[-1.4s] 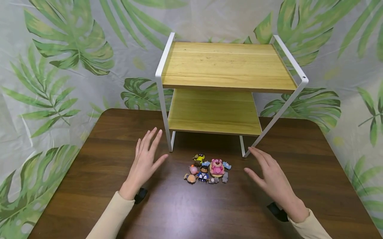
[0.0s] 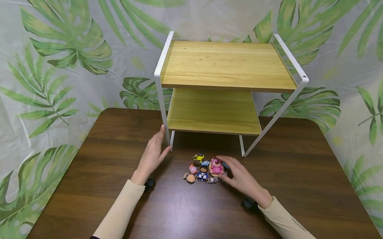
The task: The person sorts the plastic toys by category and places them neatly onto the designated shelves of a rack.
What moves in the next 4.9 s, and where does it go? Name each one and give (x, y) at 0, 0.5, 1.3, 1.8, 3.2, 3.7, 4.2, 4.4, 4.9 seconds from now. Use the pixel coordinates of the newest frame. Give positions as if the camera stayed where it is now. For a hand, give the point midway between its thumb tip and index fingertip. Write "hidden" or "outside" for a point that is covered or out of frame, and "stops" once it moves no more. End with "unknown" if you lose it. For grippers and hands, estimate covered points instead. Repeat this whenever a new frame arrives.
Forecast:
pink bear figurine: (216, 167) (216, 167) (216, 167) (217, 166) (215, 162) (214, 155) (211, 145) (209, 142) (201, 135)
right hand: (220, 166) (218, 165) (217, 166) (218, 164) (215, 161) (214, 154) (212, 145) (210, 142) (202, 135)

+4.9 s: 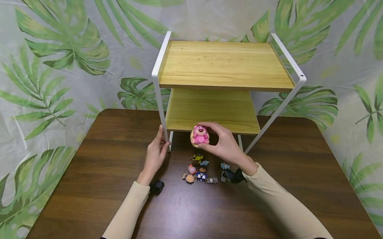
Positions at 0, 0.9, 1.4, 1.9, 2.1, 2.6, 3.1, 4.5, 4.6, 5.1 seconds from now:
pink bear figurine: (200, 135) (186, 124) (181, 118) (179, 116) stops
right hand: (200, 135) (187, 124) (181, 117) (179, 114) (178, 113) (179, 113) (187, 112) (213, 126) (213, 128) (215, 140)

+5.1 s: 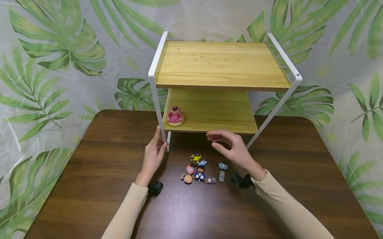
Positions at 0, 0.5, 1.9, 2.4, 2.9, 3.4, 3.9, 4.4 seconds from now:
blue-shirted toy person: (200, 174) (200, 174) (200, 174) (199, 175) (199, 176) (200, 172) (201, 168) (202, 165)
right hand: (213, 140) (212, 153) (202, 172) (200, 173) (201, 173) (201, 170) (203, 166) (205, 163)

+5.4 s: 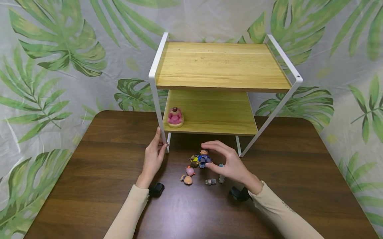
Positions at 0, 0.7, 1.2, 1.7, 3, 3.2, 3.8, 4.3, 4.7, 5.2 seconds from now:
blue-shirted toy person: (204, 159) (203, 150) (202, 142) (202, 136) (196, 121) (195, 120) stops
right hand: (206, 156) (206, 149) (206, 142) (205, 135) (198, 119) (197, 118) (196, 116) (198, 116) (206, 119) (212, 128)

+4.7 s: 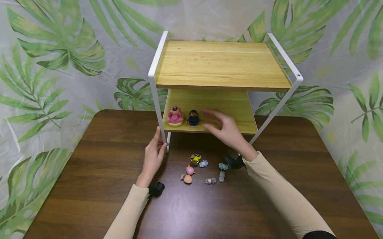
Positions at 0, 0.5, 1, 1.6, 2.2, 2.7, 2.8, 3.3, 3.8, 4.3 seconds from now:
right hand: (206, 118) (212, 127) (210, 139) (206, 152) (198, 165) (192, 168) stops

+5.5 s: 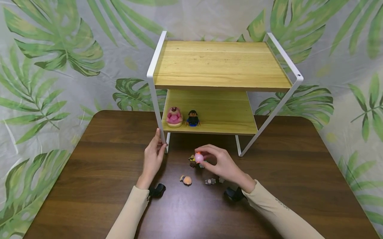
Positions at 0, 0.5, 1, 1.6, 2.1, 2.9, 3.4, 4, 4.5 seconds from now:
round pink toy with orange top: (199, 157) (202, 153) (204, 148) (206, 143) (208, 137) (211, 124) (210, 122) stops
right hand: (200, 157) (202, 153) (205, 149) (208, 144) (209, 137) (212, 124) (211, 120) stops

